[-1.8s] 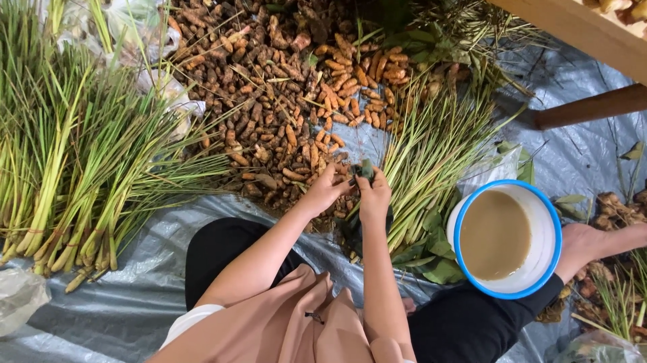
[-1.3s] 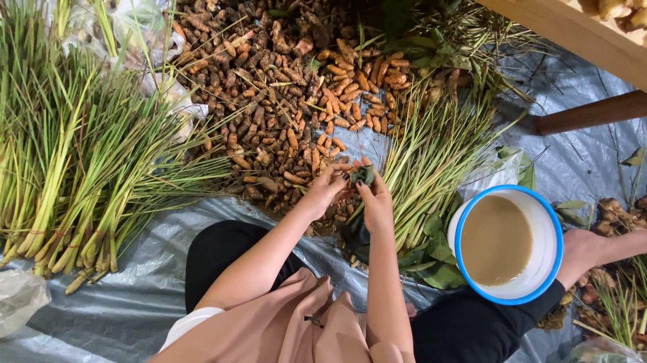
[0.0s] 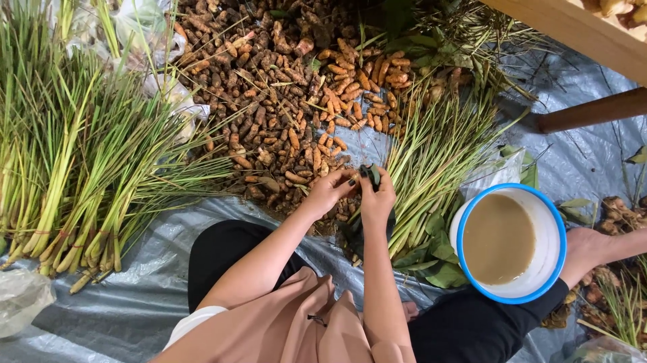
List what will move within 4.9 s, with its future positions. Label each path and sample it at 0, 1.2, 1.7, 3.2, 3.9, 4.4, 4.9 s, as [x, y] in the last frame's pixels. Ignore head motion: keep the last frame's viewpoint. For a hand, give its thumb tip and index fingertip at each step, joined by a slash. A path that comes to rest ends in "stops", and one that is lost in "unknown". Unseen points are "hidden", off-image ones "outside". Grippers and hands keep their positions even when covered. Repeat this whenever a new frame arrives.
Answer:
right hand: [366, 176]/[370, 167] [372, 181]/[377, 175] [361, 181]/[363, 172] [386, 177]/[383, 173] [370, 177]/[369, 174] [362, 180]/[363, 163] [377, 176]/[373, 168]

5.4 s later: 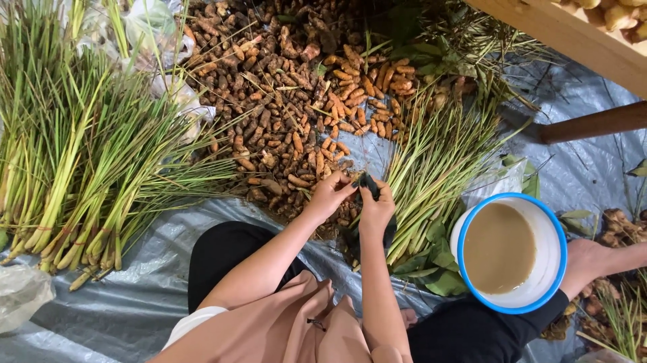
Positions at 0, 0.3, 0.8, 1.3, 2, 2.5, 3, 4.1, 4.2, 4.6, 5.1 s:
dark green scouring pad: [368, 184] [362, 182] [363, 183] [370, 189] [421, 118] hidden hidden [365, 111] [363, 123] [352, 188] [364, 169]
small pale knobby root: [353, 178] [349, 179] [350, 177] [352, 168] [422, 76] hidden hidden hidden hidden hidden hidden
long orange turmeric root: [368, 86] [368, 86] [368, 86] [368, 86] [368, 86] [368, 86] [368, 86] [369, 89] [365, 96] [343, 157] [350, 167]
left hand: [355, 184]/[352, 188] [353, 181]/[351, 188] [350, 178]/[356, 163] [345, 167]/[346, 160] [342, 166]/[340, 156] [339, 166]/[340, 162] [338, 162]/[340, 159] [333, 162]/[335, 156] [334, 163]/[335, 156] [338, 161]/[340, 155] [347, 177]/[349, 168]
right hand: [365, 187]/[366, 181] [353, 191]/[359, 166] [362, 191]/[364, 177] [379, 175]/[366, 184] [425, 87]/[431, 79] unknown

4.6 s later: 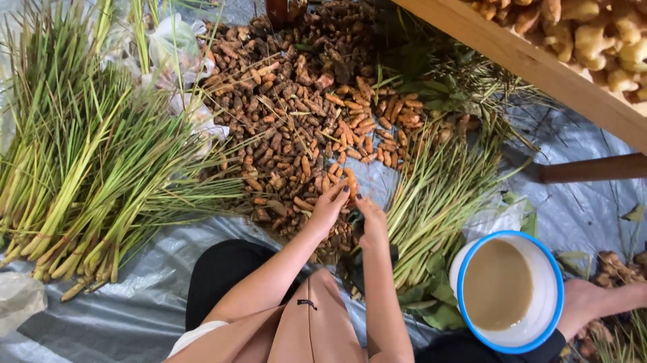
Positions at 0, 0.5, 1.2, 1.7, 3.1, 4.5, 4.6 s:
dark green scouring pad: [358, 214] [374, 199] [368, 215] [353, 207] [353, 201] [357, 204] [356, 213]
long orange turmeric root: [351, 183] [358, 194] [349, 188] [349, 183] [350, 189] [349, 194] [351, 195]
left hand: [347, 188]/[348, 181] [355, 203]/[357, 195] [348, 192]/[351, 186] [345, 196]/[346, 188] [349, 198]/[349, 186] [350, 206]/[352, 192] [350, 204]/[352, 189]
right hand: [360, 196]/[359, 198] [375, 211]/[383, 192] [370, 225]/[370, 211] [355, 223]/[352, 207] [360, 216]/[361, 195] [363, 218]/[359, 200] [364, 220]/[360, 205]

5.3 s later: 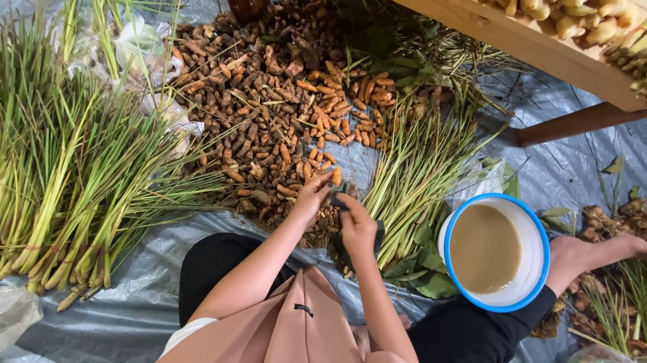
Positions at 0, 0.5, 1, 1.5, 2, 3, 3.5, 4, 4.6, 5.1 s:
dark green scouring pad: [339, 197] [340, 188] [338, 180] [352, 180] [339, 189] [351, 179] [340, 199] [334, 177] [335, 175] [348, 192]
right hand: [346, 210]/[341, 194] [344, 200]/[341, 182] [345, 192]/[340, 172] [356, 192]/[355, 174] [342, 205]/[337, 189] [355, 190]/[352, 171] [349, 212]/[340, 196] [342, 195]/[333, 177] [343, 189]/[337, 170] [353, 206]/[349, 189]

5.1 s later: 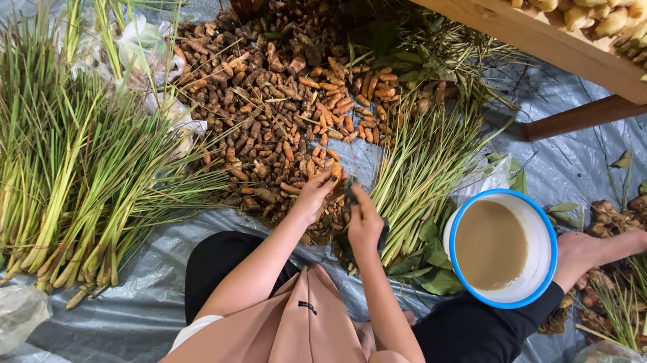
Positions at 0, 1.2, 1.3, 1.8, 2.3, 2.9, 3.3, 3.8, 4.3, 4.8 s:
dark green scouring pad: [351, 191] [333, 173] [333, 182] [336, 170] [357, 181] [336, 187] [354, 192] [349, 183] [362, 186] [356, 194]
long orange turmeric root: [337, 172] hidden hidden hidden [336, 180] [330, 172] [338, 178] [338, 182] stops
left hand: [336, 176]/[339, 167] [330, 175]/[332, 170] [325, 174]/[329, 170] [335, 179]/[341, 175] [331, 175]/[343, 172] [333, 176]/[337, 175] [345, 181]/[348, 169] [341, 187]/[341, 183] [341, 188]/[340, 188] [343, 189]/[339, 179]
right hand: [356, 205]/[352, 188] [337, 194]/[329, 177] [338, 201]/[329, 184] [341, 188]/[333, 169] [362, 192]/[358, 175] [342, 195]/[339, 177] [354, 186]/[354, 189] [348, 187]/[349, 171] [363, 185]/[362, 179] [351, 190]/[354, 181]

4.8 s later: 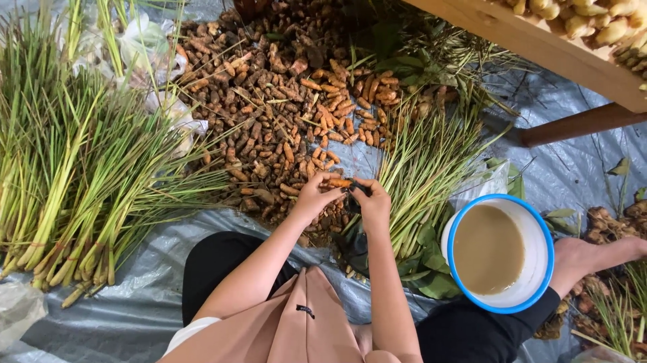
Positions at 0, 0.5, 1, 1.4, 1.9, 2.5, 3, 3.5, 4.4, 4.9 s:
dark green scouring pad: [357, 193] [362, 188] [358, 192] [350, 176] [349, 188] [362, 180] [365, 185] [340, 190] [358, 188] [343, 185]
long orange turmeric root: [340, 183] [343, 182] [341, 179] [340, 181] [336, 182] [348, 178] [343, 169] [339, 167] [341, 176] [338, 169]
left hand: [343, 188]/[339, 177] [340, 182]/[338, 183] [344, 182]/[341, 180] [341, 180]/[344, 176] [337, 181]/[340, 175] [343, 185]/[341, 179] [335, 178]/[336, 171] [329, 177]/[332, 168] [337, 179]/[338, 167] [334, 179]/[335, 164]
right hand: [352, 189]/[355, 180] [358, 184]/[361, 179] [356, 184]/[359, 185] [355, 183]/[351, 170] [350, 193]/[349, 179] [358, 186]/[364, 166] [362, 195]/[362, 176] [340, 200]/[339, 180] [354, 194]/[354, 179] [341, 198]/[340, 179]

